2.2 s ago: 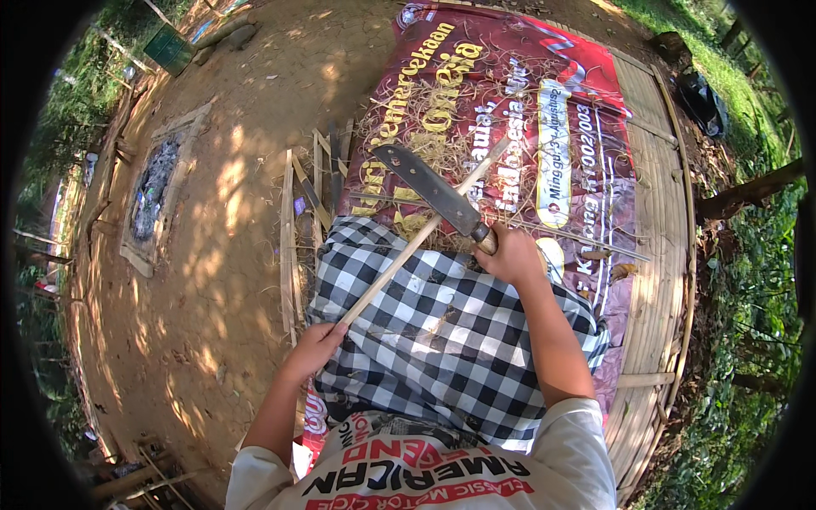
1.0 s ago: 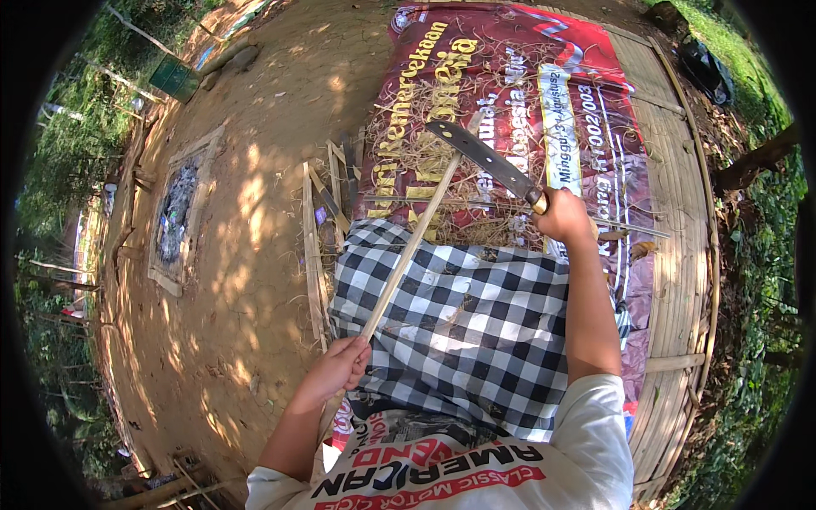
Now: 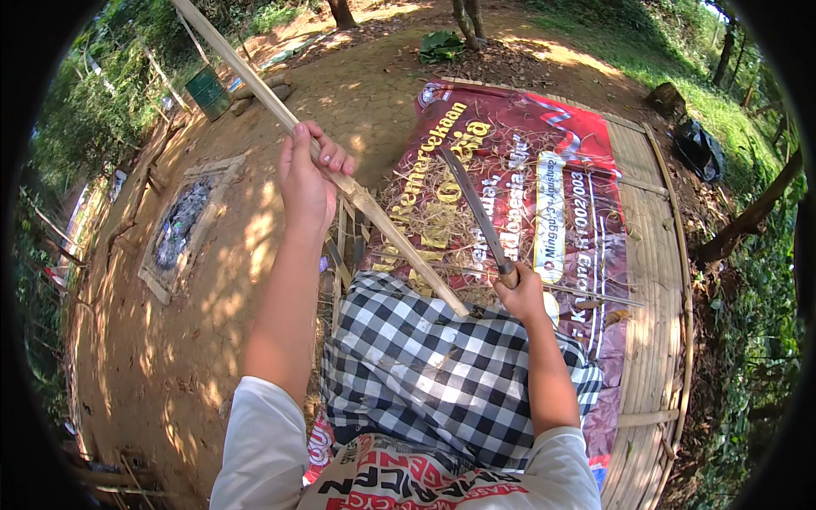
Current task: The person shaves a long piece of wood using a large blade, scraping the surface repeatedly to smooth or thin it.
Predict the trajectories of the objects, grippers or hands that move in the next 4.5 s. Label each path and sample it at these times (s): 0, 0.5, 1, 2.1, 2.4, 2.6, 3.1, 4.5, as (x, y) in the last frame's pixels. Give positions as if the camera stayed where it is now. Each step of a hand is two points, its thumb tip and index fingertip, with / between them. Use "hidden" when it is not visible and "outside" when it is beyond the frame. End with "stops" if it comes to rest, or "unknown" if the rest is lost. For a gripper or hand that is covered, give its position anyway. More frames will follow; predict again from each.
large machete with wooden handle: (486, 229) (536, 229) (563, 253) (573, 253) (569, 248) (549, 241) (401, 312) (409, 311)
long thin bamboo strip: (310, 144) (340, 216) (422, 285) (480, 305) (475, 297) (445, 283) (435, 267) (432, 255)
left hand: (299, 123)/(317, 132) (368, 206)/(388, 200) (442, 269)/(458, 267) (361, 393)/(348, 386) (364, 375)/(359, 386) (352, 366)/(348, 380) (357, 364)/(352, 370) (360, 363)/(354, 371)
right hand: (499, 283)/(506, 272) (510, 261)/(517, 268) (534, 254)/(532, 256) (539, 257)/(542, 259) (537, 263)/(542, 253) (522, 269)/(525, 261) (442, 339)/(444, 324) (433, 336)/(459, 320)

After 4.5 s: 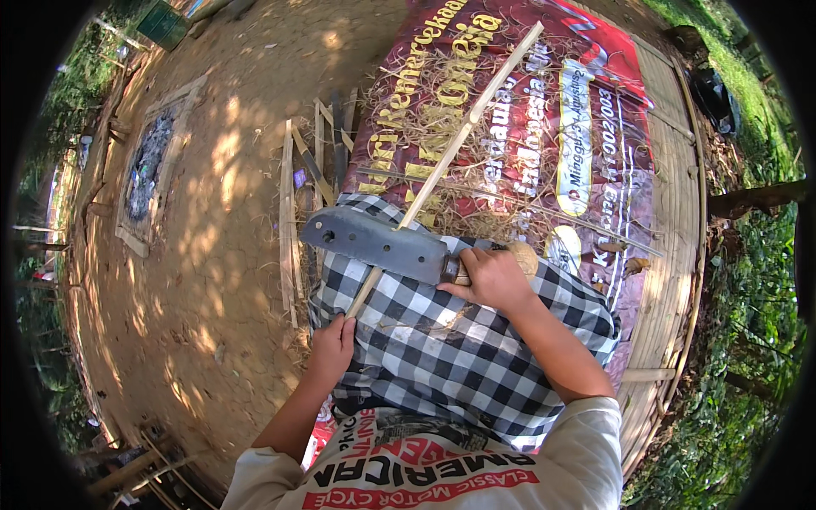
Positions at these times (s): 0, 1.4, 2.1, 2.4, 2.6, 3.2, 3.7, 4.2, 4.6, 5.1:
large machete with wooden handle: (411, 254) (405, 245) (488, 166) (420, 219) (419, 229) (419, 228) (445, 219) (424, 239) (461, 208) (449, 237)
long thin bamboo strip: (436, 176) (444, 185) (456, 189) (456, 176) (454, 182) (458, 174) (459, 188) (461, 189) (466, 186) (473, 187)
right hand: (442, 287)/(473, 265) (436, 267)/(466, 244) (495, 209)/(526, 206) (442, 256)/(475, 236) (450, 255)/(479, 236) (446, 262)/(477, 241) (474, 244)/(501, 223) (451, 266)/(484, 243) (476, 249)/(509, 232) (477, 273)/(513, 254)

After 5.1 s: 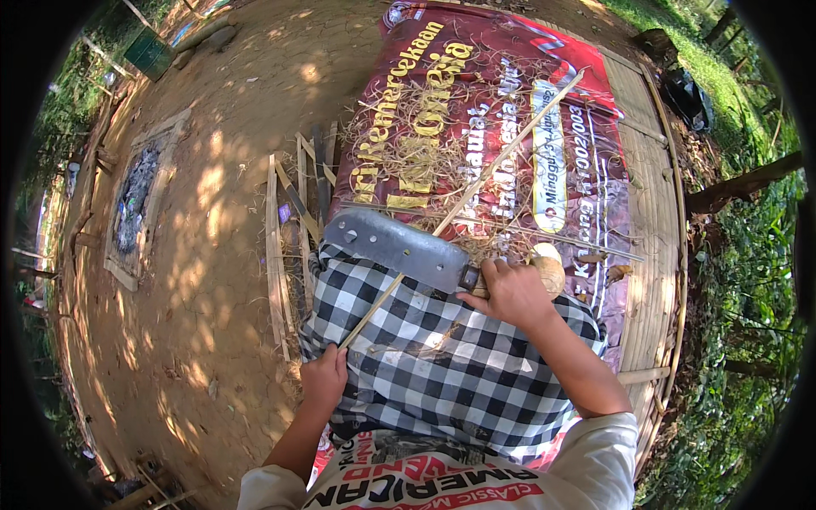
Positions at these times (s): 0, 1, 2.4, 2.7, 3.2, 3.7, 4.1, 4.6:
large machete with wooden handle: (433, 263) (505, 200) (410, 285) (489, 209) (423, 262) (431, 258) (439, 262) (423, 285)
long thin bamboo strip: (454, 213) (457, 219) (445, 227) (447, 237) (444, 234) (444, 234) (444, 235) (445, 221)
right hand: (463, 295)/(496, 274) (516, 238)/(547, 233) (433, 313)/(463, 296) (502, 250)/(529, 250) (446, 295)/(474, 280) (448, 286)/(479, 271) (457, 289)/(487, 275) (453, 314)/(485, 292)

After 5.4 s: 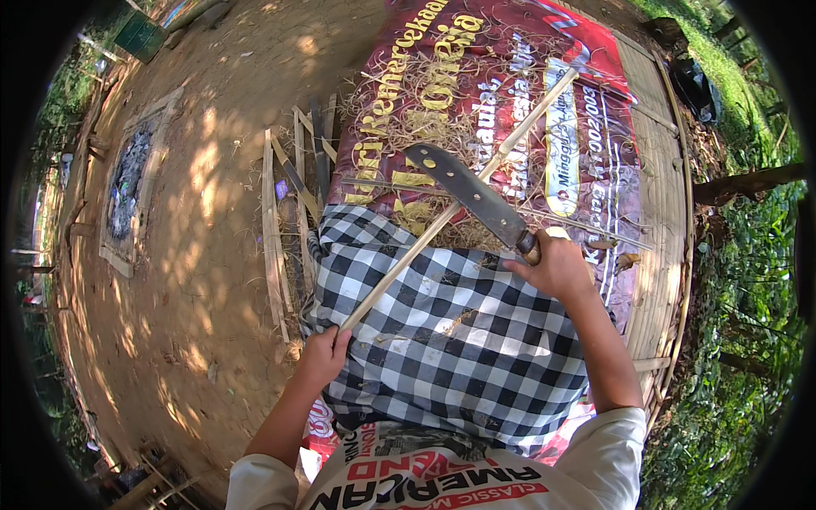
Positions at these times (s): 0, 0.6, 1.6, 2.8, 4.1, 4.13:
large machete with wooden handle: (491, 210) (423, 307) (466, 243) (448, 264) (404, 275) (415, 264)
long thin bamboo strip: (454, 208) (442, 222) (452, 208) (456, 207) (441, 205) (442, 203)
left hand: (349, 332)/(338, 342) (321, 355)/(312, 358) (336, 342)/(326, 351) (337, 341)/(327, 348) (336, 334)/(326, 347) (337, 333)/(327, 347)
right hand: (509, 263)/(539, 248) (468, 333)/(481, 315) (506, 276)/(515, 268) (501, 284)/(508, 271) (459, 291)/(466, 280) (473, 280)/(480, 269)

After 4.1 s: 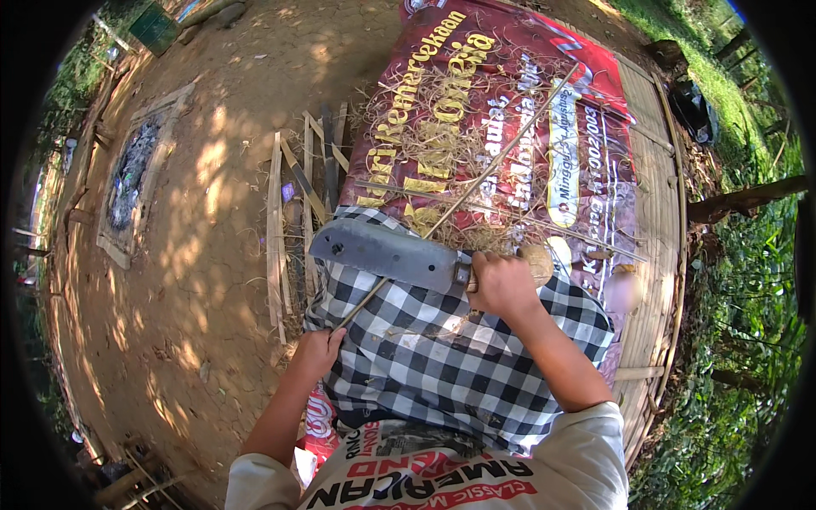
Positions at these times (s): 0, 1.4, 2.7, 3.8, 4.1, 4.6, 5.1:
large machete with wooden handle: (425, 264) (444, 287) (418, 268) (518, 203) (400, 277) (508, 312) (572, 321)
long thin bamboo strip: (451, 209) (462, 204) (452, 204) (456, 200) (460, 200) (477, 195) (477, 137)
left hand: (344, 330)/(332, 344) (349, 322)/(334, 340) (350, 324)/(337, 341) (347, 325)/(335, 339) (341, 318)/(329, 339) (379, 285)/(365, 311) (461, 222)/(463, 266)
right hand: (479, 281)/(487, 270) (497, 326)/(497, 289) (459, 307)/(471, 271) (534, 258)/(555, 227) (437, 328)/(448, 295) (492, 376)/(499, 352) (536, 380)/(546, 360)

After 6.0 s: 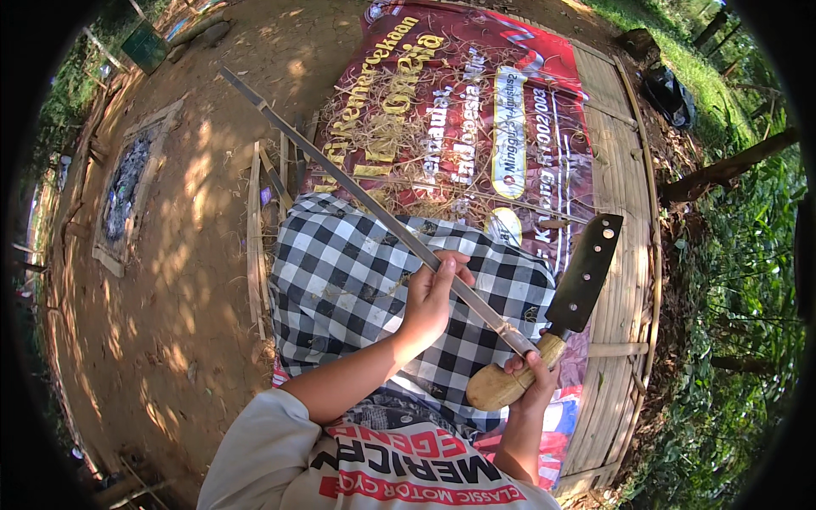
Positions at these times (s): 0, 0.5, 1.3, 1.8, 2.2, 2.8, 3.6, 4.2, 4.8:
large machete with wooden handle: (566, 316) (599, 330) (645, 309) (422, 257) (320, 263) (337, 264) (327, 256) (339, 236) (338, 234)
long thin bamboo strip: (389, 222) (387, 298) (406, 258) (413, 229) (328, 216) (348, 219) (351, 212) (357, 202) (363, 205)
left hand: (450, 260)/(467, 263) (450, 369)/(450, 349) (352, 277)/(337, 281) (349, 287)/(338, 293) (288, 296)/(284, 297) (300, 293)/(293, 301) stops
right hand: (530, 353)/(543, 333) (577, 357)/(581, 344) (623, 316)/(622, 319) (435, 327)/(458, 293) (349, 310)/(361, 273) (373, 290)/(377, 257) (349, 294)/(361, 262) (362, 277)/(374, 248) (363, 269)/(375, 238)

